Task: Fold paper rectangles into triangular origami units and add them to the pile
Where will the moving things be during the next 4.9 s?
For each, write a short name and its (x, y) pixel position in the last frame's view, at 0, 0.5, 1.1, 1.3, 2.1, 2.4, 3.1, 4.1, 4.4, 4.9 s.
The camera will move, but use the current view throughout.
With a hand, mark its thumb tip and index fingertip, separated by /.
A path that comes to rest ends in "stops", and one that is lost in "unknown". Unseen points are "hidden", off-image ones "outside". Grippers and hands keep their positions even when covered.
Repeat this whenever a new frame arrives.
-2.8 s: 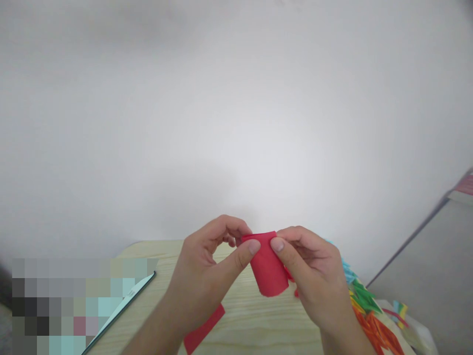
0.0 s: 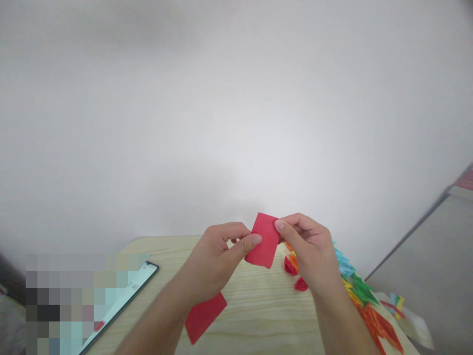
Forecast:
folded red origami paper: (264, 240) (267, 233) (268, 226) (272, 222) (262, 222) (263, 225) (265, 221) (264, 228) (259, 219) (268, 246)
left hand: (261, 235)/(248, 258) (260, 236)/(249, 257) (259, 233)/(247, 252) (259, 234)/(247, 253) (250, 225)/(249, 220) (251, 226)/(251, 223) (256, 236)/(257, 232) (250, 231)/(248, 235) (254, 231)/(253, 232) (261, 245)/(260, 251)
right hand: (278, 222)/(275, 231) (282, 216)/(278, 225) (277, 221)/(274, 228) (280, 218)/(278, 227) (273, 226)/(269, 231) (270, 229)/(267, 223) (272, 233)/(272, 236) (267, 237)/(267, 240) (269, 233)/(269, 235) (272, 233)/(273, 233)

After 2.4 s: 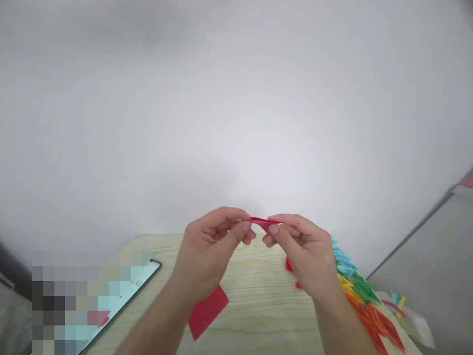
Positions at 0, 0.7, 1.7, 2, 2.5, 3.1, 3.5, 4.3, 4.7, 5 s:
folded red origami paper: (264, 223) (267, 219) (265, 226) (260, 217) (269, 243) (259, 234) (251, 243) (254, 235) (260, 244) (262, 247)
left hand: (252, 224)/(252, 221) (257, 233)/(258, 229) (251, 229)/(250, 232) (255, 228)/(254, 229) (262, 243)/(261, 248) (260, 231)/(257, 231) (258, 228)/(256, 228) (265, 235)/(260, 232) (262, 235)/(264, 236) (261, 237)/(265, 239)
right hand: (272, 227)/(268, 221) (273, 230)/(273, 233) (268, 235)/(268, 238) (270, 231)/(270, 233) (273, 230)/(274, 231) (270, 232)/(273, 216) (274, 234)/(271, 220) (272, 239)/(271, 241) (274, 240)/(277, 242) (275, 237)/(279, 237)

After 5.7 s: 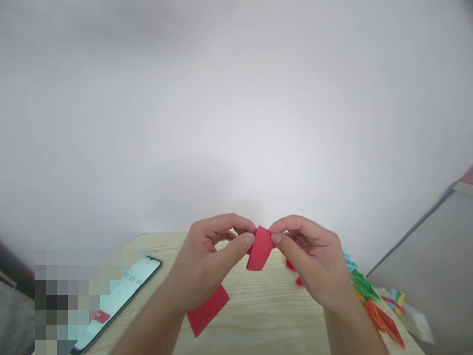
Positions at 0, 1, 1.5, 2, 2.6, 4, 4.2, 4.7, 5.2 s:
left hand: (254, 234)/(258, 237) (258, 239)/(264, 238) (263, 238)/(266, 244) (261, 244)/(267, 249) (260, 242)/(265, 251) (253, 240)/(258, 240) (253, 241)/(258, 239) (254, 241)/(259, 238) (256, 239)/(258, 241)

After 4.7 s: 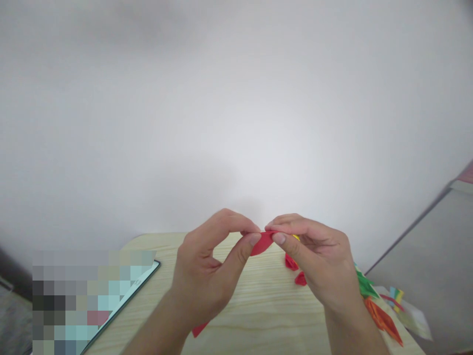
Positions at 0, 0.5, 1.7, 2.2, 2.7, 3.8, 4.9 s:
folded red origami paper: (265, 242) (265, 245) (254, 233) (256, 228) (256, 233) (259, 245) outside
left hand: (254, 241)/(259, 237) (256, 238)/(258, 241) (250, 222)/(247, 231) (247, 218)/(245, 229) (241, 219)/(248, 208) (255, 235)/(260, 215) outside
right hand: (278, 235)/(274, 234) (275, 235)/(275, 235) (262, 239)/(255, 246) (264, 235)/(257, 245) (273, 227)/(264, 247) (268, 246)/(259, 225) outside

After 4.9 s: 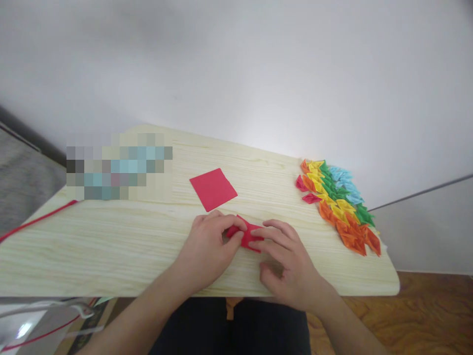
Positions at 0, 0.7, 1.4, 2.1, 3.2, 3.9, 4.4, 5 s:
folded red origami paper: (248, 235) (245, 238) (241, 236) (242, 235) (242, 239) (244, 242) (244, 243) (248, 245)
left hand: (242, 231)/(248, 234) (234, 254)/(246, 250) (229, 258)/(243, 254) (228, 261)/(248, 251) (234, 268)/(251, 256) (230, 270)/(246, 260) (231, 274)/(246, 264) (236, 260)/(248, 247)
right hand: (267, 261)/(249, 247) (262, 255)/(252, 253) (254, 238)/(252, 239) (253, 237)/(251, 239) (253, 241)/(256, 240) (251, 252)/(255, 240) (249, 252)/(255, 240) (252, 254)/(252, 247)

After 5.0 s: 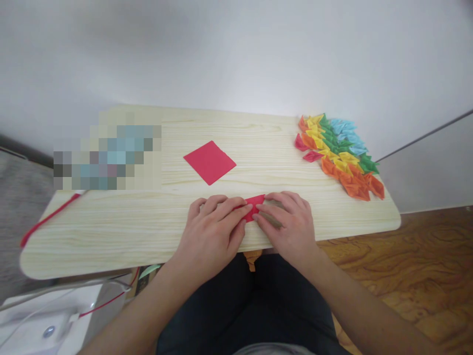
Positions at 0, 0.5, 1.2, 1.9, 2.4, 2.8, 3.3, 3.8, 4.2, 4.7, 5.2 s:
folded red origami paper: (253, 207) (253, 207) (250, 210) (252, 209) (252, 207) (252, 207) (251, 207) (248, 227) (244, 238) (300, 114) outside
left hand: (243, 221)/(253, 209) (243, 222)/(253, 211) (238, 223)/(249, 219) (245, 213)/(244, 215) (246, 211)/(246, 212) (245, 211)/(245, 211) (238, 208)/(243, 209) (248, 254)/(254, 241) (246, 254)/(259, 251) (269, 117)/(295, 89) outside
right hand: (257, 214)/(257, 209) (258, 216)/(257, 211) (260, 214)/(256, 212) (259, 216)/(257, 217) (257, 216)/(257, 217) (255, 216)/(257, 216) (253, 217)/(256, 216) (262, 221)/(258, 220) (260, 225)/(255, 224) (319, 72)/(300, 95) outside

